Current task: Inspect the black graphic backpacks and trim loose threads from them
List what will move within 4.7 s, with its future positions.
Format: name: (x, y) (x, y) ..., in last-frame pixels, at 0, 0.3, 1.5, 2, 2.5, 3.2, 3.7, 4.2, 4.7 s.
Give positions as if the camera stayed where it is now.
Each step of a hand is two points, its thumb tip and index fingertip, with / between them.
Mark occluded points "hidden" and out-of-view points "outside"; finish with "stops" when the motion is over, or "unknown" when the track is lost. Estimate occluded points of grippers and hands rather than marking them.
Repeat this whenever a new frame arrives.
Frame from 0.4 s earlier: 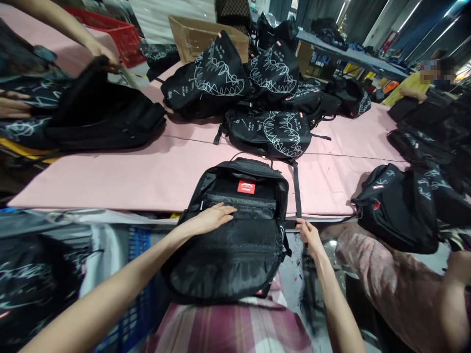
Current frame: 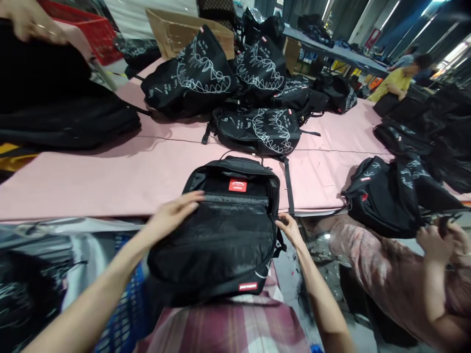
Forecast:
black backpack with white scribble graphic: (221, 233) (216, 238) (205, 245) (229, 236) (222, 238) (222, 236) (223, 232) (228, 233) (231, 237)
left hand: (193, 204)/(200, 199) (200, 225)/(204, 230) (257, 163)/(255, 164) (186, 191)/(186, 198) (179, 224)/(182, 224) (184, 180)/(186, 183) (197, 188)/(193, 197) (184, 210)/(190, 215) (187, 212)/(192, 214)
right hand: (277, 222)/(278, 218) (271, 221)/(275, 222) (263, 229)/(264, 216) (282, 216)/(285, 209) (201, 298)/(184, 301) (200, 295)/(181, 295) (249, 231)/(244, 231) (269, 216)/(276, 214) (274, 221)/(278, 223)

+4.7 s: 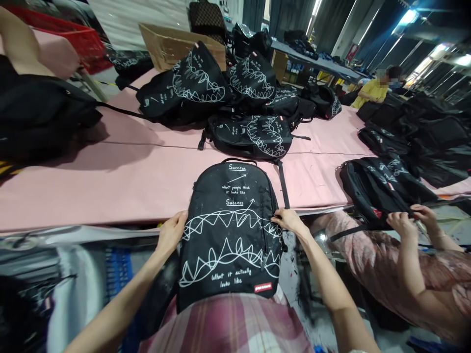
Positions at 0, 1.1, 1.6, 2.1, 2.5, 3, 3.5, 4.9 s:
black backpack with white scribble graphic: (230, 235) (234, 225) (230, 221) (238, 207) (213, 209) (234, 243) (230, 244) (233, 218)
right hand: (270, 218)/(274, 219) (271, 190)/(272, 195) (279, 205)/(278, 209) unknown

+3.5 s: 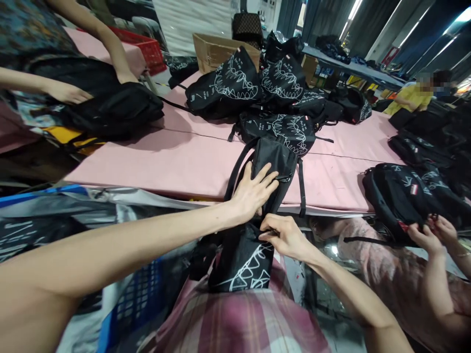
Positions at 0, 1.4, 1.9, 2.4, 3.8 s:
black backpack with white scribble graphic: (254, 216) (259, 195) (212, 203) (236, 216) (240, 223)
right hand: (259, 236)/(260, 236) (249, 256)/(243, 257) (267, 194)/(265, 196) (264, 229)/(260, 210) (255, 233)/(259, 227)

